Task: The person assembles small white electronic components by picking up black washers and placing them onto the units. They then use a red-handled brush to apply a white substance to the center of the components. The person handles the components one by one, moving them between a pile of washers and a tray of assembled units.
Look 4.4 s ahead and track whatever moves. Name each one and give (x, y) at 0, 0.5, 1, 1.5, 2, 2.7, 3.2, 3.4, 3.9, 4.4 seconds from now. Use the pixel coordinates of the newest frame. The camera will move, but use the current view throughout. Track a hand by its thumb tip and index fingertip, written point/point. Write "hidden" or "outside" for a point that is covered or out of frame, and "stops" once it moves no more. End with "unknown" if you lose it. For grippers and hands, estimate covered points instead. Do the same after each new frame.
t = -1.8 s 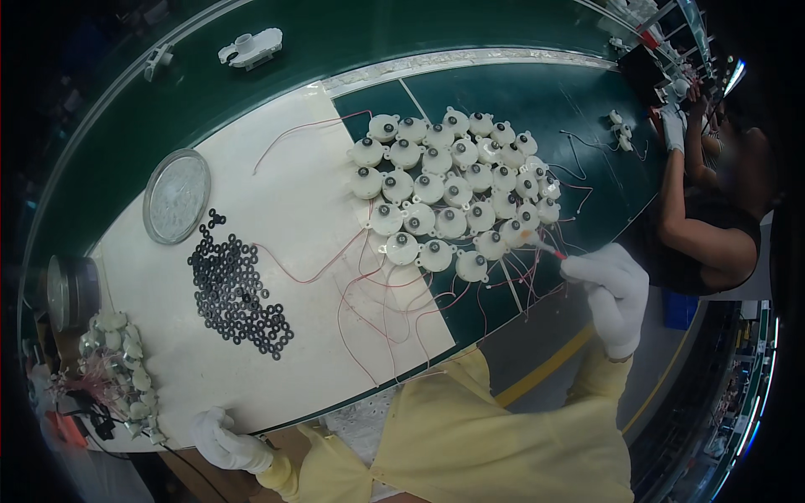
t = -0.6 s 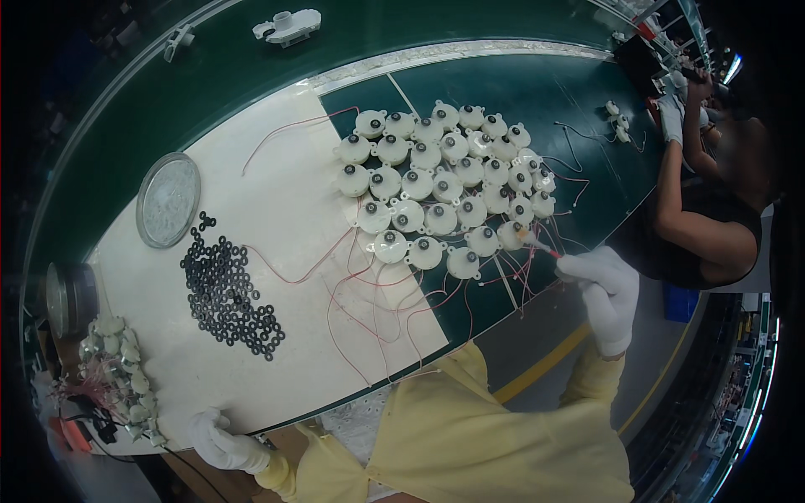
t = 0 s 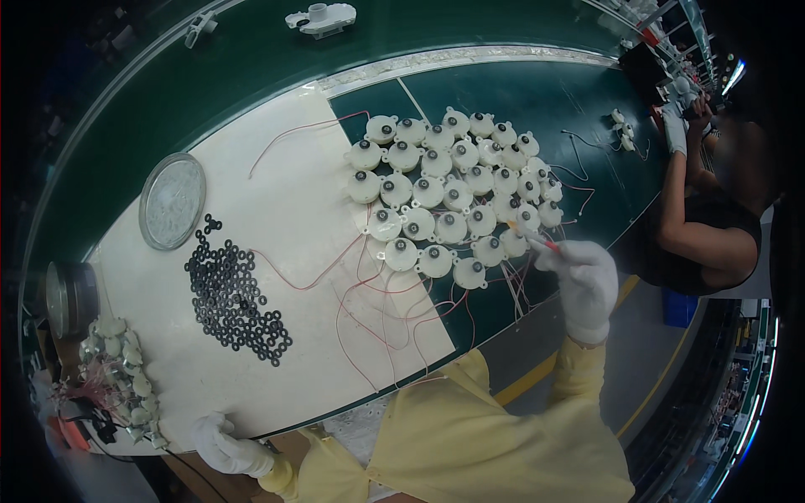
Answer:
red-handled brush: (551, 245) (520, 182) (549, 202) (557, 228) (553, 238) (557, 245) (578, 243) (572, 245) (552, 243) (556, 249)
right hand: (578, 275)/(561, 246) (568, 211)/(534, 193) (591, 231)/(562, 211) (585, 257)/(566, 238) (575, 268)/(559, 249) (580, 275)/(565, 257) (605, 266)/(588, 239) (600, 270)/(583, 241) (569, 275)/(562, 246) (573, 281)/(566, 251)

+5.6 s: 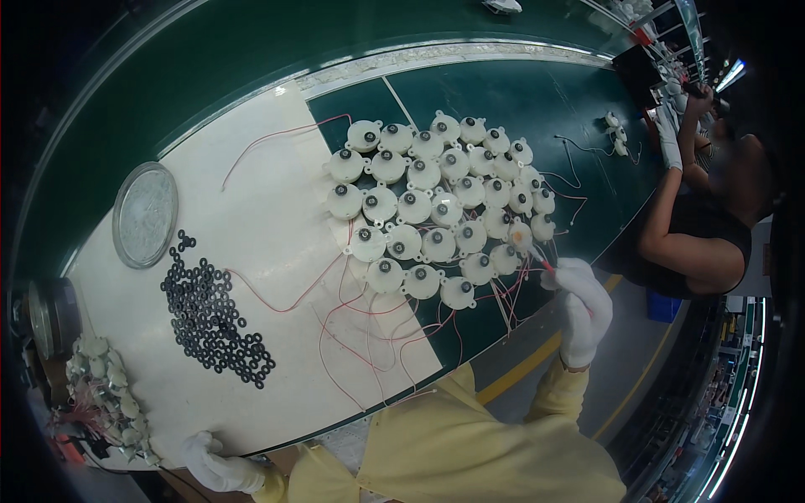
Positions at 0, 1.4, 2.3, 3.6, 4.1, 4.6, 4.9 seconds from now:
red-handled brush: (547, 265) (543, 229) (530, 213) (557, 200) (546, 206) (540, 215) (545, 221)
right hand: (566, 298)/(557, 273) (559, 271)/(553, 245) (550, 246)/(533, 229) (590, 217)/(574, 197) (579, 222)/(563, 210) (572, 234)/(556, 223) (575, 239)/(563, 226)

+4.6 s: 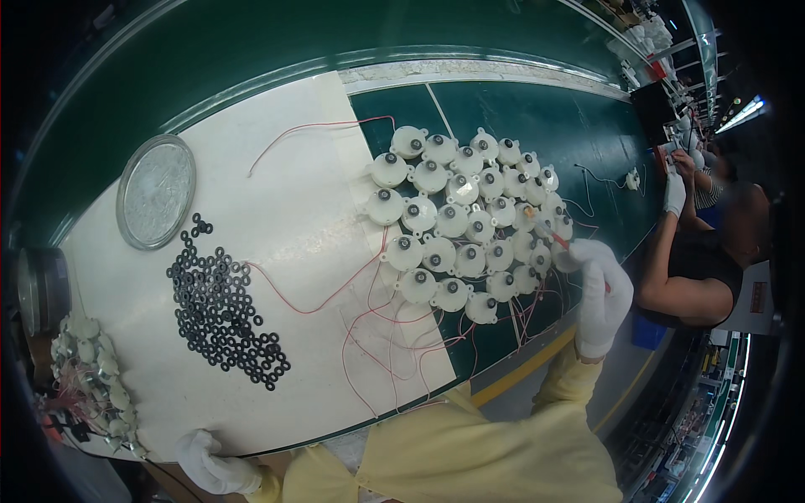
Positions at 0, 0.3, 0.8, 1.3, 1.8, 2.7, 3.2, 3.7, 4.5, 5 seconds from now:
red-handled brush: (560, 240) (563, 245) (565, 243) (564, 246) (570, 246) (554, 210) (557, 207) (541, 175) (544, 162) (554, 167)
right hand: (587, 261)/(574, 249) (589, 266)/(579, 252) (593, 260)/(580, 248) (592, 264)/(578, 254) (596, 265)/(581, 253) (580, 231)/(565, 221) (582, 228)/(569, 217) (574, 197)/(555, 182) (576, 174)/(555, 163) (585, 178)/(563, 167)

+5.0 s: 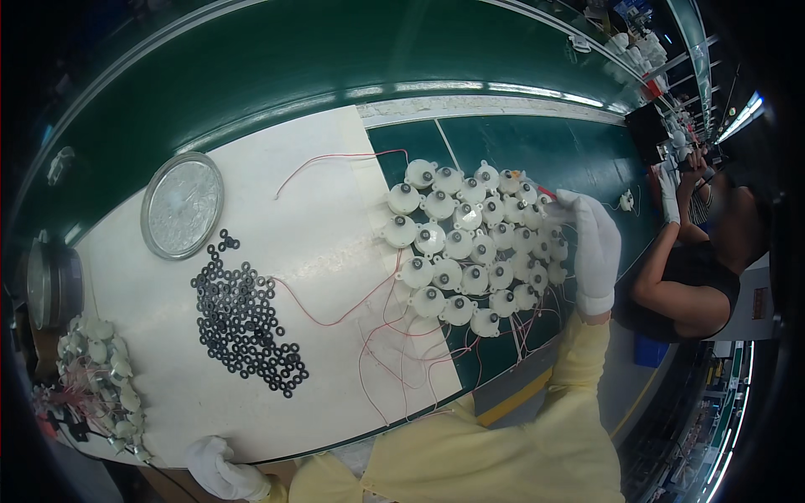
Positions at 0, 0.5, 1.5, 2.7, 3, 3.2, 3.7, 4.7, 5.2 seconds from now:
red-handled brush: (548, 194) (562, 204) (562, 222) (559, 227) (567, 236) (560, 227) (569, 217) (572, 213) (574, 211)
right hand: (577, 203)/(557, 193) (592, 215)/(572, 205) (591, 235)/(573, 222) (584, 255)/(570, 240) (590, 259)/(575, 245) (585, 254)/(571, 239) (588, 253)/(579, 220) (590, 246)/(581, 215) (595, 237)/(583, 214)

